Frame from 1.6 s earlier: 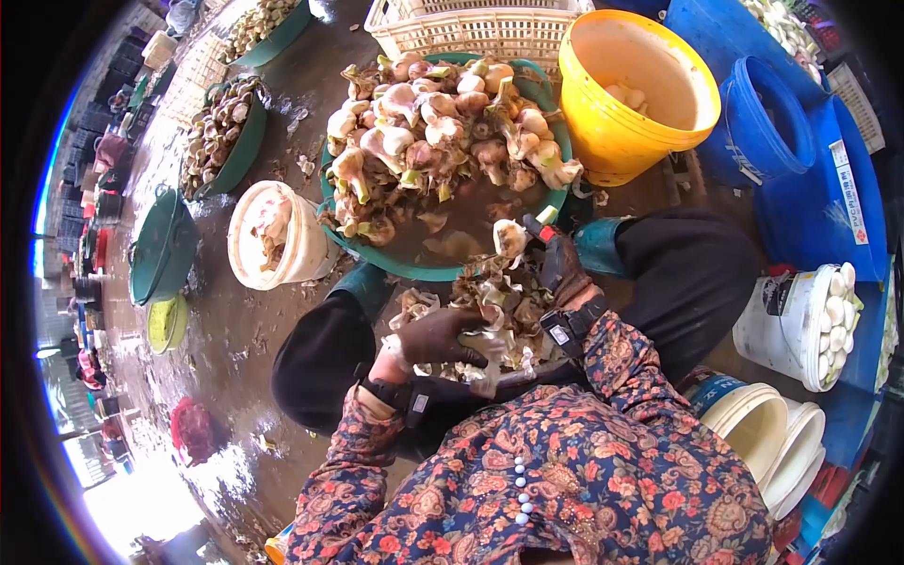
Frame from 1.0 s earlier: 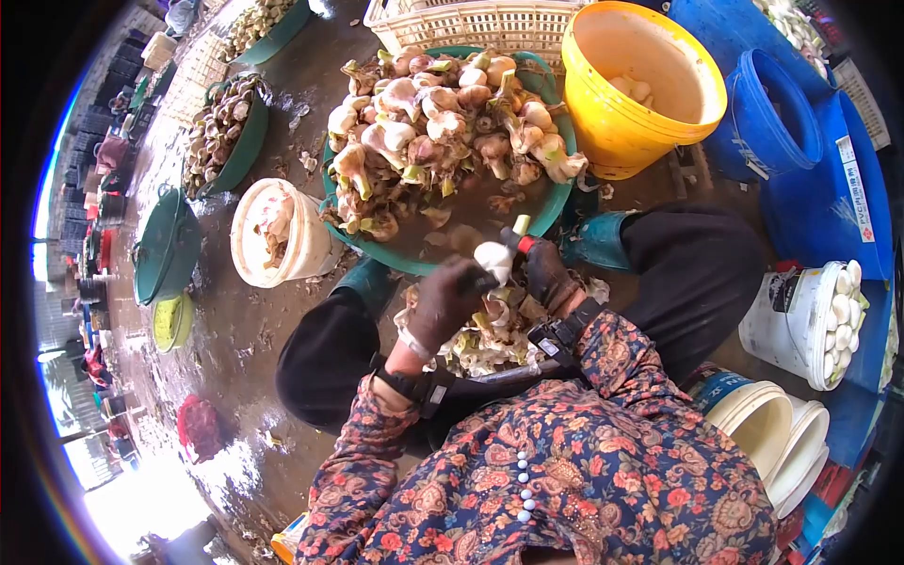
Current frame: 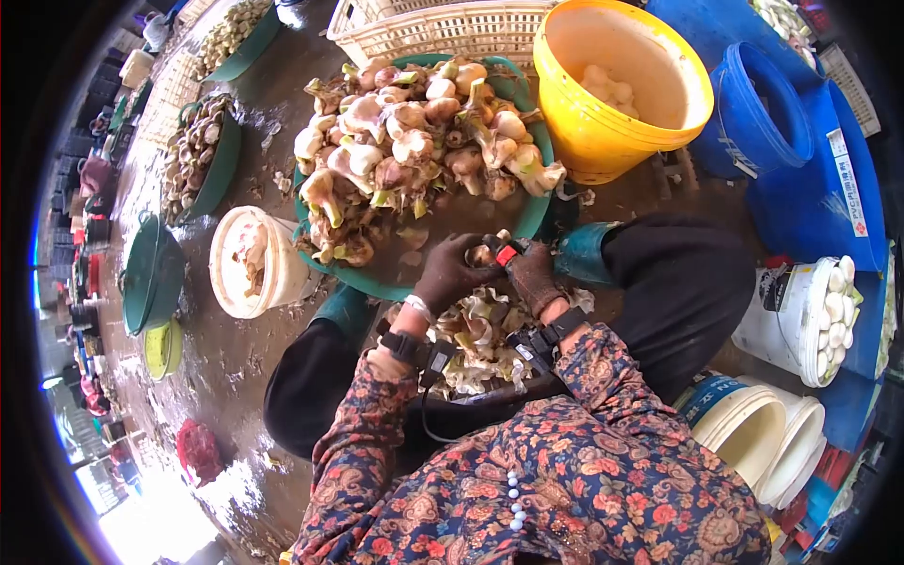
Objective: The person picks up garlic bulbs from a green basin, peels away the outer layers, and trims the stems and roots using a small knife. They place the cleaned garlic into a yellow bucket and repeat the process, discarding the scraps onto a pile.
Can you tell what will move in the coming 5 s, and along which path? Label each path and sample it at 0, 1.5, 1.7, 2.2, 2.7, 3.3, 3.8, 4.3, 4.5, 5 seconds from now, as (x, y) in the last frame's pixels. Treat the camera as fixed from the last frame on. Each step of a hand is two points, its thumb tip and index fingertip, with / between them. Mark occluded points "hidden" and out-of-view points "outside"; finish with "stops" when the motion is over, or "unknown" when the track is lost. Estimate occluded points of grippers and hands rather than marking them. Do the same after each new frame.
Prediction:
small knife with red band: (503, 253) (502, 278) (508, 268) (491, 285) (507, 269) (499, 245) (517, 249) (501, 285) (487, 313) (493, 296)
garlic bulb: (482, 256) (471, 287) (488, 279) (468, 297) (479, 280) (473, 259) hidden hidden hidden hidden
garlic bulb: hidden hidden hidden hidden hidden hidden hidden (480, 283) (458, 282) (459, 306)
left hand: (497, 269)/(486, 238) (454, 310)/(449, 294) (478, 345)/(484, 335) (462, 302)/(457, 290) (451, 322)/(430, 297) (432, 168)/(382, 149) (460, 208)/(432, 185) (464, 283)/(469, 270) (467, 293)/(462, 273) (474, 327)/(456, 288)
right hand: (491, 242)/(498, 256) (485, 268)/(474, 262) (492, 260)/(491, 274) (469, 316)/(452, 296) (493, 267)/(469, 278) (486, 239)/(482, 247) (506, 225)/(490, 255) (488, 277)/(477, 271) (471, 293)/(467, 269) (478, 284)/(476, 293)

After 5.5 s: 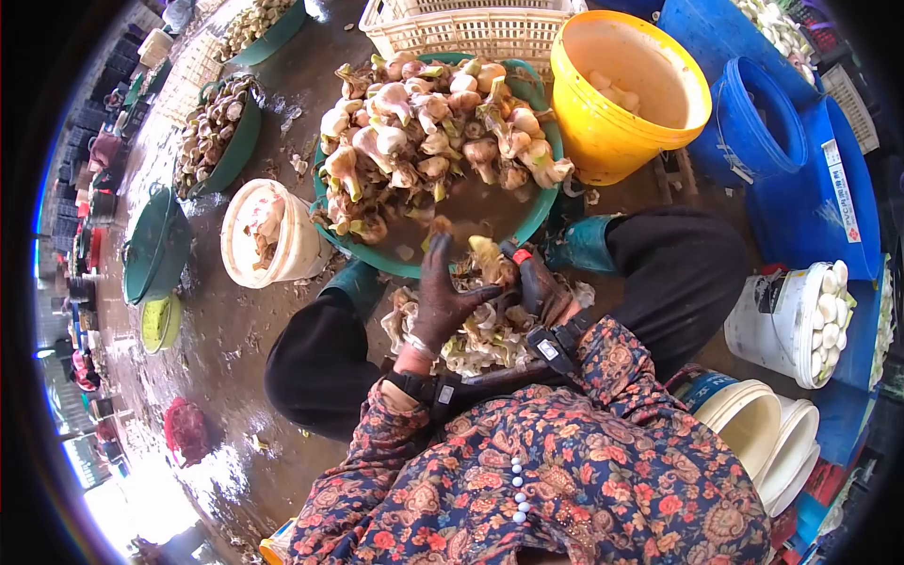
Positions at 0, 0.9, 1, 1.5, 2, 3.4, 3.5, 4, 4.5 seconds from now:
small knife with red band: (518, 254) (503, 286) (498, 296) (514, 261) (532, 240) (516, 238) (512, 244) (521, 244) (509, 279)
garlic bulb: (492, 263) (468, 268) (465, 268) (473, 271) (501, 248) hidden hidden hidden hidden
garlic bulb: hidden hidden hidden hidden hidden (494, 239) (491, 246) (495, 255) (472, 264)
left hand: (496, 290)/(465, 239) (455, 272)/(462, 269) (444, 265)/(455, 266) (435, 270)/(451, 274) (455, 270)/(435, 259) (512, 261)/(499, 221) (506, 270)/(491, 226) (493, 270)/(488, 243) (452, 262)/(455, 252)
right hand: (509, 240)/(488, 249) (489, 287)/(474, 241) (493, 288)/(476, 246) (493, 264)/(486, 260) (525, 224)/(511, 238) (504, 226)/(512, 240) (501, 229)/(505, 242) (513, 226)/(489, 248) (487, 273)/(473, 243)

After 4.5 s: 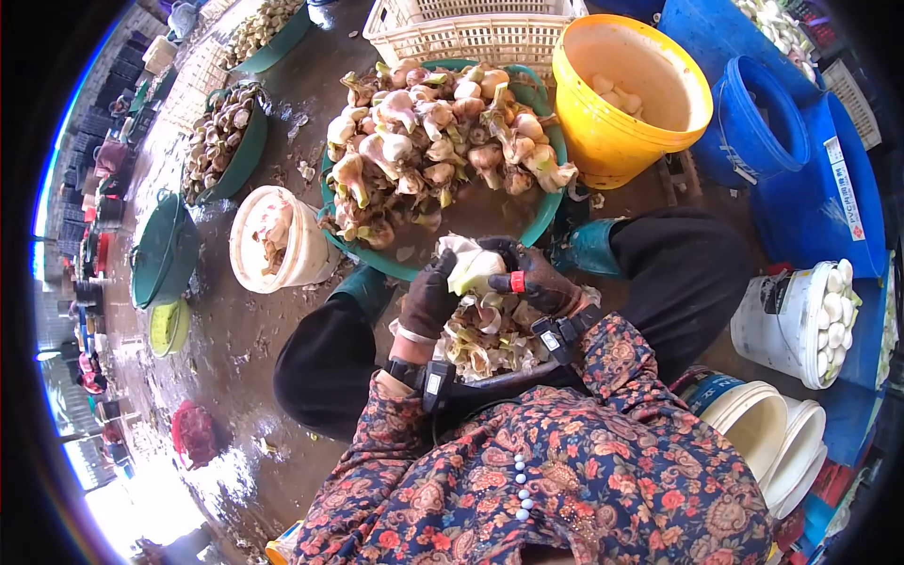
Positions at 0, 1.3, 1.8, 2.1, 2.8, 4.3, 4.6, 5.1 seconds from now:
small knife with red band: (514, 282) (655, 191) (556, 214) (560, 217) (513, 251) (496, 280) (553, 234) (657, 183)
garlic bulb: (477, 268) (608, 99) hidden hidden hidden hidden hidden hidden
garlic bulb: hidden hidden hidden hidden (495, 255) (474, 259) (529, 243) (627, 109)
left hand: (458, 267)/(461, 257) (503, 201)/(503, 217) (504, 212)/(507, 211) (524, 194)/(509, 193) (513, 280)/(496, 238) (463, 257)/(463, 245) (465, 322)/(473, 314) (469, 265)/(452, 247)
right hand: (492, 277)/(478, 248) (625, 168)/(585, 167) (554, 194)/(550, 218) (558, 195)/(549, 224) (499, 241)/(505, 252) (487, 272)/(480, 249) (541, 224)/(525, 226) (644, 159)/(596, 153)

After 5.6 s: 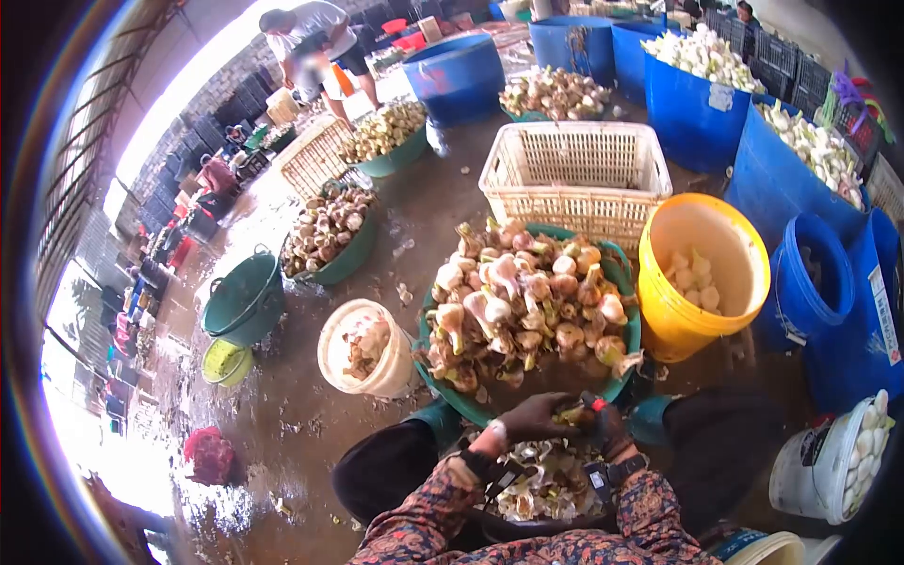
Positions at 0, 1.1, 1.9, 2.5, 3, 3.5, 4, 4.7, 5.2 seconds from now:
small knife with red band: (596, 404) (583, 417) (568, 431) (553, 453) (591, 423) (603, 418) (685, 378) (594, 416) (597, 418)
garlic bulb with long green stem: (575, 415) (553, 407) (552, 439) (536, 424) (561, 412) (570, 407) (712, 222) hidden hidden
large garlic bulb: (613, 352) (613, 352) (613, 352) (613, 352) (613, 352) (613, 352) (621, 359) (566, 409) (557, 422)
left hand: (574, 423)/(569, 388) (555, 434)/(558, 421) (554, 444)/(551, 429) (526, 435)/(520, 408) (489, 409)/(485, 394) (489, 440)/(473, 434) (611, 368)/(624, 337) (575, 419)/(565, 400) (551, 414)/(565, 404)
right hand: (589, 390)/(577, 395) (577, 408)/(558, 412) (558, 435)/(571, 422) (554, 449)/(536, 418) (570, 431)/(559, 415) (590, 418)/(571, 416) (684, 355)/(653, 365) (589, 401)/(590, 420) (589, 405)/(577, 411)

